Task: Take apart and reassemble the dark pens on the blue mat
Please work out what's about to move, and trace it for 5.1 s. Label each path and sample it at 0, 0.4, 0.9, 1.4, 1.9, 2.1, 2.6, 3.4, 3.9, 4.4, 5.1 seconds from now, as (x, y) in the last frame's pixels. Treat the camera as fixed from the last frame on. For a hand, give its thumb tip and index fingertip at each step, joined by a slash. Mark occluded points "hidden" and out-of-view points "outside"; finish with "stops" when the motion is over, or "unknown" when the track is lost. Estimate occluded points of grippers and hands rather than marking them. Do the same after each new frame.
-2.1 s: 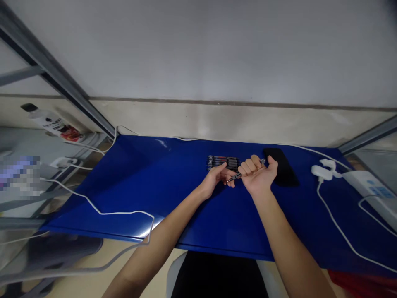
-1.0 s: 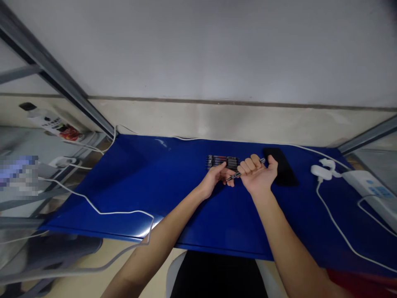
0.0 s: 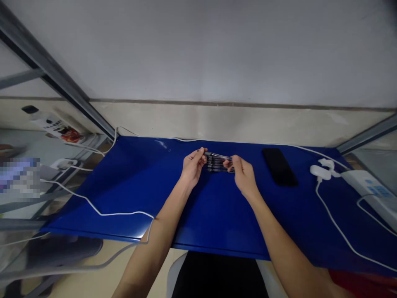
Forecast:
dark gel pen: (218, 156) (208, 161) (182, 157) (177, 158) (175, 158) stops
left hand: (205, 149)/(208, 151) (209, 152)/(213, 153) (184, 153)/(183, 154) (179, 154)/(177, 154) (177, 153)/(175, 155) (173, 151)/(172, 154) (211, 159)/(210, 159) (221, 177)/(220, 176) (215, 162)/(214, 162) (220, 166)/(218, 166) (218, 163)/(216, 165)
right hand: (235, 157)/(226, 165) (210, 175)/(217, 185) (223, 165)/(227, 175) (222, 169)/(225, 174) (224, 170)/(225, 173) (225, 170)/(226, 173) (224, 175)/(225, 173) (226, 176)/(224, 175) (228, 166)/(223, 164) (225, 169)/(220, 169) (227, 163)/(224, 164)

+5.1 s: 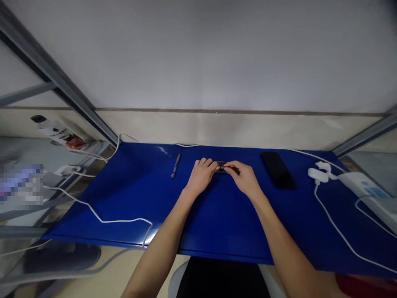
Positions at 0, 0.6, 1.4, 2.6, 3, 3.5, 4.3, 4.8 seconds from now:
left hand: (218, 168)/(216, 170) (218, 168)/(218, 169) (222, 170)/(220, 168) (216, 165)/(209, 170) (217, 166)/(211, 170) (213, 162)/(208, 170) stops
right hand: (227, 167)/(224, 168) (226, 169)/(226, 154) (227, 168)/(229, 152) (240, 158)/(236, 168) (231, 163)/(231, 171) (233, 162)/(233, 170) (230, 164)/(229, 167) (231, 164)/(229, 167)

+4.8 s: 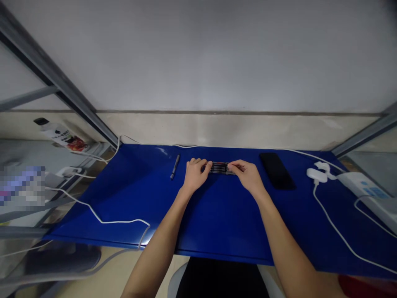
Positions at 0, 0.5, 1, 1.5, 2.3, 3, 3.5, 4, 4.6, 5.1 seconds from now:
dark gel pen: hidden hidden hidden hidden (249, 164) (238, 161) (228, 167) (222, 167) stops
left hand: (211, 162)/(208, 170) (210, 162)/(207, 171) (211, 162)/(208, 170) (218, 168)/(213, 171) (213, 164)/(209, 168) (213, 164)/(209, 167) (220, 170)/(222, 166) (219, 169)/(218, 169) stops
right hand: (230, 165)/(228, 168) (230, 164)/(229, 170) (229, 164)/(229, 169) (228, 164)/(225, 168) (246, 164)/(247, 165) (236, 160)/(235, 159) (225, 168)/(224, 171) (225, 167)/(224, 171) (223, 169)/(222, 171) (226, 165)/(227, 178)

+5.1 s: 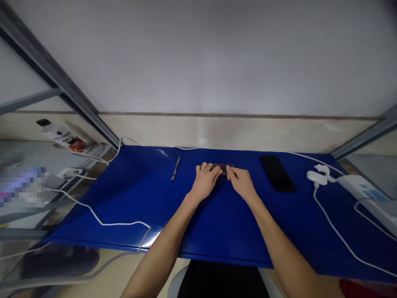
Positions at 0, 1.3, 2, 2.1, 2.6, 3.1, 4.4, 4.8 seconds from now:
dark gel pen: (223, 169) (225, 163) (242, 180) stops
left hand: (221, 171)/(219, 173) (217, 163)/(218, 165) (238, 180)/(238, 191) (232, 174)/(239, 189) (224, 169)/(239, 185) stops
right hand: (227, 167)/(228, 180) (237, 162)/(235, 161) (254, 160)/(255, 173) (256, 161)/(257, 174) (259, 161)/(258, 174) stops

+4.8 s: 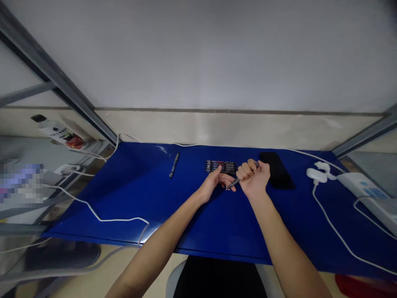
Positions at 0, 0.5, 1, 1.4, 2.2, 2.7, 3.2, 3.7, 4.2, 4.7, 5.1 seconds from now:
dark gel pen: (242, 176) (242, 177) (242, 177) (242, 176) (243, 169) (204, 159) (185, 161) (171, 163) (172, 163) (174, 164) (175, 165)
left hand: (221, 165)/(237, 183) (221, 166)/(236, 183) (221, 166)/(236, 183) (221, 166)/(236, 183) (233, 178)/(233, 179) (199, 153)/(202, 151) unknown
right hand: (258, 160)/(257, 172) (257, 162)/(257, 172) (257, 161)/(257, 171) (259, 159)/(257, 171) (258, 153)/(249, 164) (216, 173)/(214, 176) (212, 177)/(216, 184) stops

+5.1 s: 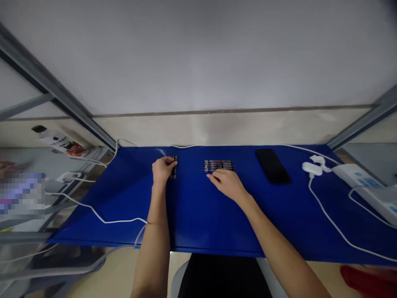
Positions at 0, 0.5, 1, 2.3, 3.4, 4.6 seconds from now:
left hand: (176, 163)/(173, 161) (179, 163)/(175, 161) (176, 163)/(173, 161) (170, 158)/(169, 159) (212, 168)/(214, 162) (213, 167)/(215, 164)
right hand: (209, 175)/(216, 183) (209, 175)/(215, 183) (209, 175)/(215, 184) (221, 172)/(219, 172) (220, 167)/(215, 166) (221, 167)/(220, 158)

